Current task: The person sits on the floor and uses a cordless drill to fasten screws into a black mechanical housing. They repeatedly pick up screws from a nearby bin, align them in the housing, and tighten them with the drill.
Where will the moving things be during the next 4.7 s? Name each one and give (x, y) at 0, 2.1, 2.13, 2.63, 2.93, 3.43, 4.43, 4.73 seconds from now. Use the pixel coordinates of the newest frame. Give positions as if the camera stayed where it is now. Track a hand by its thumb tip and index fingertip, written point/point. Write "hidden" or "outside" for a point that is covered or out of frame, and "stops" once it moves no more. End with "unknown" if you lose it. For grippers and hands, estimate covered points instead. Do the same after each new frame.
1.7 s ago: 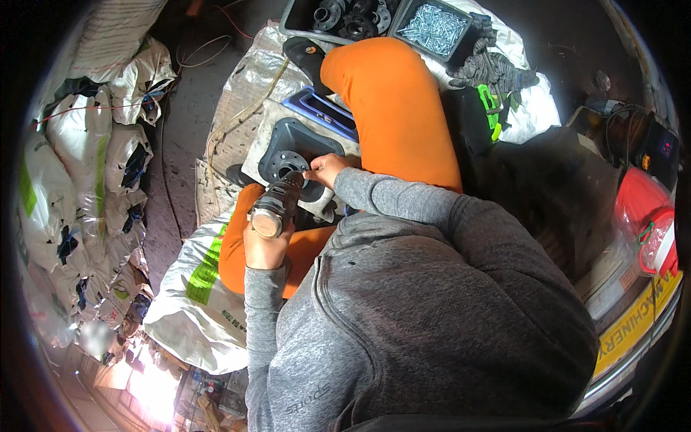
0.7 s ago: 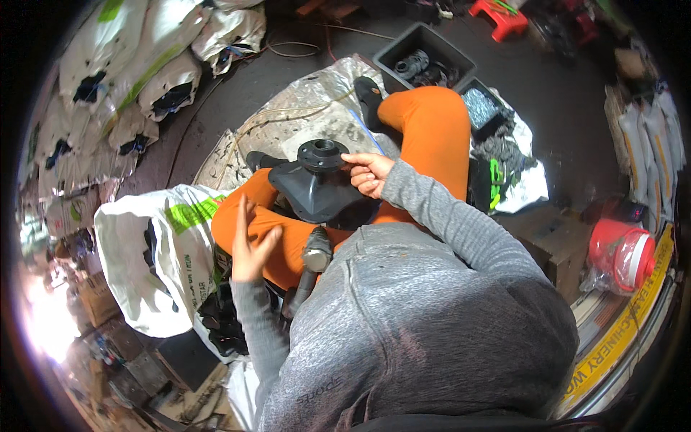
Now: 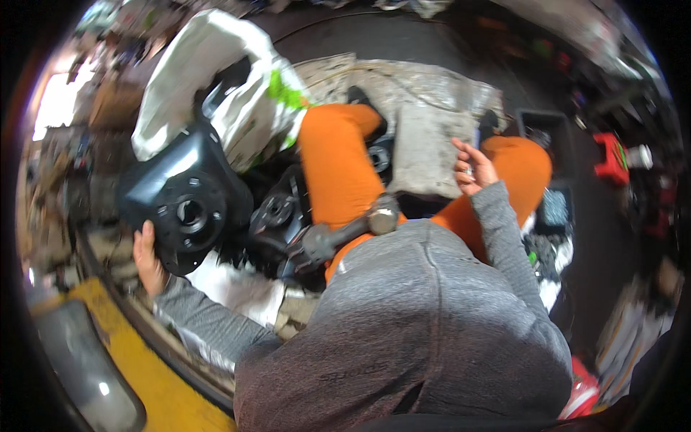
cordless drill: (356, 228) (356, 228) (356, 228) (356, 228) (356, 228) (356, 228) (375, 174) (357, 173)
handful of silver screws: (471, 171) hidden hidden hidden hidden (461, 193) (447, 193) (438, 189)
left hand: (145, 231)/(154, 218) (418, 154)/(420, 146) (413, 152)/(416, 144) (402, 141)/(405, 138) (429, 122)/(429, 129) (407, 143)/(401, 126) (384, 206)/(389, 176) (362, 200)/(366, 173)
right hand: (466, 144)/(453, 140) (559, 170)/(558, 171) (557, 170)/(556, 171) (568, 145)/(571, 147) (456, 153)/(458, 143) (464, 178)/(462, 169) (453, 167)/(446, 164) (441, 160)/(428, 158)

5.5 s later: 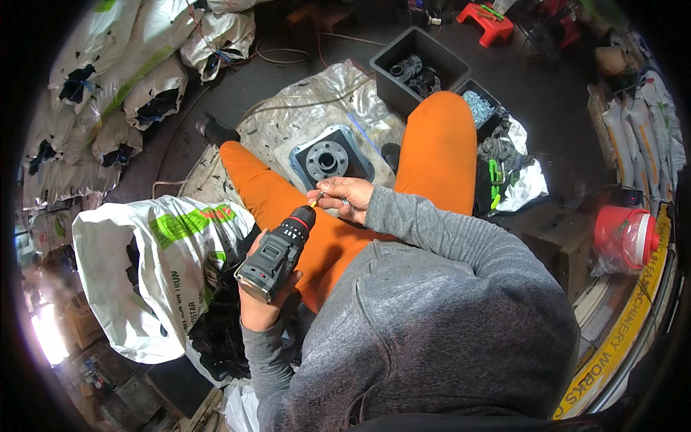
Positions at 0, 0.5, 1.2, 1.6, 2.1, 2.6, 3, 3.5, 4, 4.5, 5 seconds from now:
cordless drill: (275, 256) (266, 199) (259, 173) (264, 168) (275, 172) (262, 175) (295, 228) (299, 229) (311, 244) (288, 223) (286, 196)
handful of silver screws: (343, 202) hidden hidden hidden hidden hidden (370, 191) (360, 198) (355, 206) hidden hidden
left hand: (300, 276)/(269, 236) (285, 218)/(276, 197) (276, 192)/(270, 177) (277, 190)/(273, 170) (280, 186)/(280, 171) (283, 196)/(276, 180) (312, 248)/(307, 227) (311, 243)/(309, 227) (315, 256)/(306, 223) (299, 239)/(298, 210) (292, 214)/(289, 191)
right hand: (322, 185)/(317, 188) (339, 150)/(341, 159) (320, 158)/(328, 167) (326, 163)/(335, 170) (329, 168)/(339, 175) (334, 160)/(341, 165) (358, 172)/(354, 172) (345, 175)/(341, 180) (340, 186)/(335, 190) (349, 173)/(339, 185) (328, 153)/(339, 167)

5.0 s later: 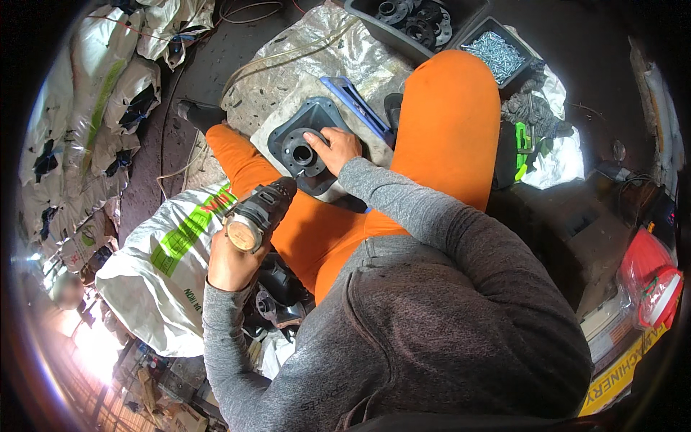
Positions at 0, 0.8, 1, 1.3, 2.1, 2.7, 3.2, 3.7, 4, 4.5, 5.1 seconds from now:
cordless drill: (259, 215) (263, 207) (266, 204) (248, 222) (259, 244) (265, 239) (281, 235) (275, 205) (283, 200) (282, 194) (291, 240)
left hand: (266, 239)/(258, 213) (267, 232)/(264, 210) (269, 232)/(263, 209) (269, 247)/(265, 224) (278, 263)/(271, 248) (283, 261)/(274, 240) (286, 253)/(279, 220) (278, 231)/(277, 207) (285, 225)/(281, 197) (281, 223)/(282, 197) (304, 264)/(298, 243)
right hand: (306, 137)/(326, 145) (308, 142)/(323, 150) (308, 140)/(325, 147) (337, 117)/(337, 132) (323, 153)/(310, 160) (323, 155)/(314, 161) (324, 159)/(318, 166) (317, 168)/(322, 171) (317, 172)/(324, 177) (318, 170)/(326, 176) (347, 147)/(331, 148)

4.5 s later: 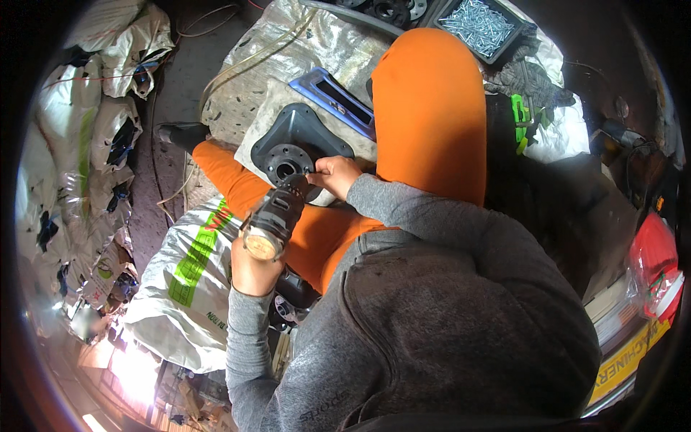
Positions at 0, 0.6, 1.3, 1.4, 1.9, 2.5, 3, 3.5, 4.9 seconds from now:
cordless drill: (274, 218) (291, 253) (272, 251) (272, 249) (274, 250) (245, 229) (241, 203) (246, 202) (304, 261)
black square housing: (298, 149) (295, 150) (295, 150) (295, 150) (295, 150) (295, 150) (296, 149) (298, 146) (249, 242)
round black flange: (288, 167) (286, 167) (286, 167) (286, 167) (286, 167) (286, 167) (288, 167) (289, 168) (249, 234)
handful of silver screws: hidden (340, 174) (340, 194) (340, 190) (335, 185) hidden hidden hidden hidden
left hand: (279, 246)/(274, 221) (308, 282)/(298, 265) (291, 278)/(282, 263) (292, 277)/(282, 263) (290, 275)/(277, 253) (262, 254)/(251, 234) (253, 230)/(244, 207) (251, 226)/(244, 203) (245, 250)/(243, 248)
right hand: (307, 178)/(317, 181) (331, 153)/(316, 155) (311, 183)/(301, 183) (312, 175)/(306, 176) (308, 169)/(306, 172) (314, 153)/(317, 153) (302, 167)/(309, 160) (304, 170)/(311, 160) (281, 135)/(279, 131)

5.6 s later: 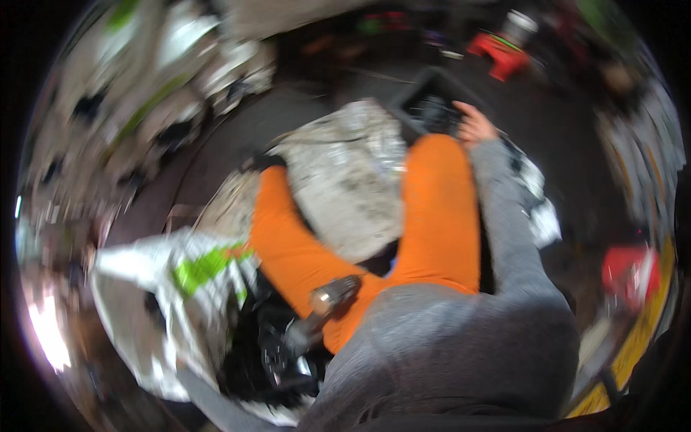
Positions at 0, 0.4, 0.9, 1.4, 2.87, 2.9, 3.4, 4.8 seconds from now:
cordless drill: (327, 302) (327, 302) (327, 302) (327, 302) (312, 299) (305, 301) (332, 276) (311, 291)
black square housing: hidden hidden hidden (346, 217) (356, 205) stops
round black flange: hidden hidden hidden (444, 116) (355, 203) stops
handful of silver screws: hidden hidden hidden hidden (398, 209) (397, 215) (388, 230) (369, 247)
left hand: (193, 280)/(186, 275) (256, 236)/(249, 233) (192, 287)/(186, 283) (297, 203)/(296, 209) (346, 313)/(330, 279) (341, 314)/(329, 279) (355, 295)/(337, 254) (333, 315)/(318, 282)
right hand: (465, 109)/(454, 103) (456, 125)/(456, 123) (432, 142)/(432, 142) (434, 133)/(436, 130) (382, 183)/(372, 194) (386, 186)/(369, 200) (383, 191)/(353, 216) (373, 241)/(364, 246)

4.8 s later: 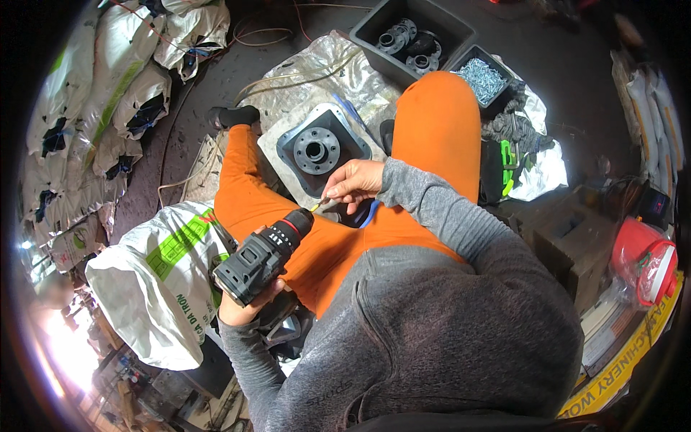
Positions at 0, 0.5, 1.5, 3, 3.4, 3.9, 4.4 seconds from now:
cordless drill: (262, 258) (246, 210) (240, 174) (255, 169) (243, 240) (287, 252) (287, 251)
handful of silver screws: (327, 201) hidden hidden hidden (364, 157) (338, 182) (336, 185)
left hand: (282, 285)/(267, 248) (266, 230)/(259, 210) (255, 194)/(247, 181) (267, 195)/(261, 180) (260, 254)/(249, 220) (307, 272)/(288, 235) (306, 270)/(289, 235)
right hand: (329, 194)/(322, 200) (330, 125)/(340, 131) (310, 142)/(323, 155) (317, 151)/(332, 152) (357, 133)/(344, 141) (337, 174)/(322, 156) (335, 177)/(324, 161)

